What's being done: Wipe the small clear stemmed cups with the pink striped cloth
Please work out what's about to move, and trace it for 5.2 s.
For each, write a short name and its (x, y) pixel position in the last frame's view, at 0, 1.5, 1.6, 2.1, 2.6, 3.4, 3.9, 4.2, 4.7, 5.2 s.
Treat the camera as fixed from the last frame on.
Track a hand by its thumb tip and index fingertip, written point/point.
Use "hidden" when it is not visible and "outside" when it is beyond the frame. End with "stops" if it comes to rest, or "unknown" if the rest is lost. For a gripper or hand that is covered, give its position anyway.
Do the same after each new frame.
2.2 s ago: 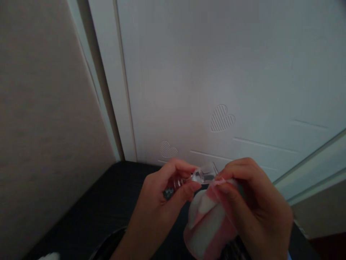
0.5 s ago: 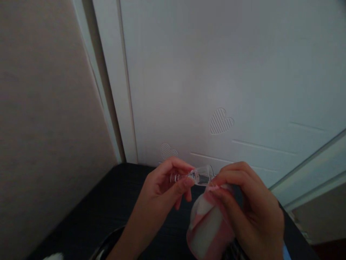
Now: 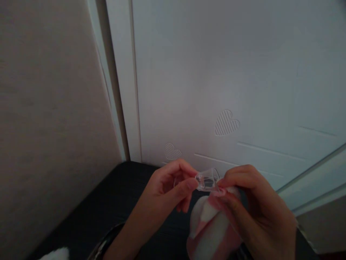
small clear stemmed cup: (199, 181) (201, 182) (201, 183) (198, 184) (199, 185) (198, 184) (193, 183) (192, 179) (196, 179) (201, 185)
pink and white striped cloth: (213, 227) (218, 224) (216, 225) (221, 224) (215, 227) (210, 227) (202, 230) (206, 225) (212, 217) (214, 225)
left hand: (203, 176)/(196, 184) (211, 185)/(205, 195) (211, 185)/(203, 199) (209, 187)/(202, 193) (204, 189)/(201, 187) (212, 194)/(204, 190) (204, 183)/(197, 189) (203, 181)/(198, 187) (204, 179)/(201, 189) (212, 189)/(209, 190)
right hand: (218, 192)/(219, 194) (224, 189)/(223, 189) (224, 188)/(223, 190) (229, 184)/(228, 186) (221, 183)/(224, 184) (216, 189)/(224, 180) (207, 192)/(213, 182) (209, 192)/(219, 177) (224, 181)/(225, 183) (225, 178)/(215, 175)

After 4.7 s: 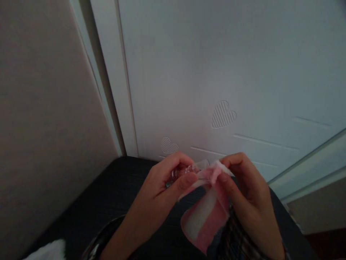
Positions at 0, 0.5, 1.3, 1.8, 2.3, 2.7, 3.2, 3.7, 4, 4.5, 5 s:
small clear stemmed cup: (191, 170) (196, 176) (196, 182) (199, 183) (200, 185) (201, 184) (205, 182) (201, 187) (203, 180) (199, 189) (197, 176)
pink and white striped cloth: (207, 207) (209, 214) (199, 203) (205, 210) (204, 213) (206, 210) (204, 211) (206, 213) (205, 211) (206, 214) (198, 205)
left hand: (199, 170)/(196, 180) (207, 180)/(204, 181) (201, 185)/(201, 177) (198, 182)/(202, 177) (207, 190)/(198, 188) (206, 191)/(202, 181) (205, 188)/(206, 185) (205, 191)/(200, 176) (202, 184)/(197, 183) (206, 191)/(188, 204) (204, 174)/(192, 176)
right hand: (219, 172)/(220, 174) (220, 168)/(211, 166) (211, 179)/(211, 179) (212, 178)/(214, 179) (214, 178)/(215, 179) (218, 175)/(218, 176) (220, 175)/(220, 175) (218, 177)/(218, 180) (217, 177)/(219, 179) (218, 178)/(217, 179) (212, 172)/(211, 175)

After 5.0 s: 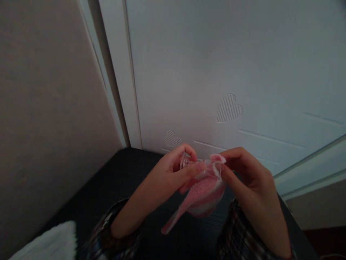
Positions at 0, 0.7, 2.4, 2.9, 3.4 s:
left hand: (209, 163)/(196, 166) (205, 167)/(198, 178) (207, 166)/(200, 174) (206, 163)/(202, 161) (202, 162)/(198, 166)

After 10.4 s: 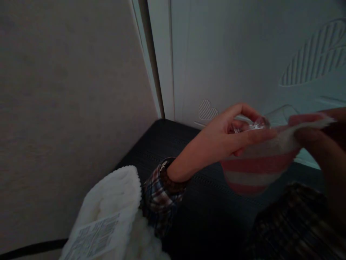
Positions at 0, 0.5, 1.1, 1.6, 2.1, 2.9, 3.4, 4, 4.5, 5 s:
small clear stemmed cup: (261, 125) (260, 119) (258, 112) (269, 103) (266, 101) (274, 105) (272, 102) (276, 97) (276, 98) (266, 96)
pink and white striped cloth: hidden (256, 157) (261, 157) (268, 154) (284, 141) (296, 140) (295, 139) (294, 138) (284, 143) (282, 144)
left hand: (283, 135)/(264, 130) (280, 120)/(271, 132) (293, 116)/(265, 110) (272, 95)/(256, 105) (266, 87)/(253, 99) (272, 94)/(262, 104) (272, 89)/(259, 102) (273, 87)/(261, 98) (275, 86)/(261, 98) (267, 85)/(256, 98)

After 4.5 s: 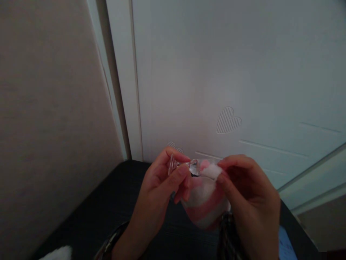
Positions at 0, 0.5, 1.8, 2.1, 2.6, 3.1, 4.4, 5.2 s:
small clear stemmed cup: (194, 168) (189, 165) (203, 166) (200, 165) (202, 170) (197, 171) (204, 174) (201, 172)
pink and white striped cloth: (206, 196) (201, 200) (212, 211) (206, 203) (213, 201) (211, 204) (215, 203) (219, 200)
left hand: (190, 162)/(187, 166) (188, 159)/(185, 166) (192, 173)/(201, 176) (192, 169)/(197, 172) (200, 172)/(207, 170) (198, 174)/(202, 171) (202, 176)/(210, 168) (205, 177)/(209, 167)
right hand: (217, 172)/(218, 169) (210, 181)/(200, 171) (216, 174)/(208, 164) (219, 179)/(212, 164) (218, 175)/(212, 171) (213, 177)/(207, 174) (219, 175)/(214, 170) (220, 174)/(214, 172)

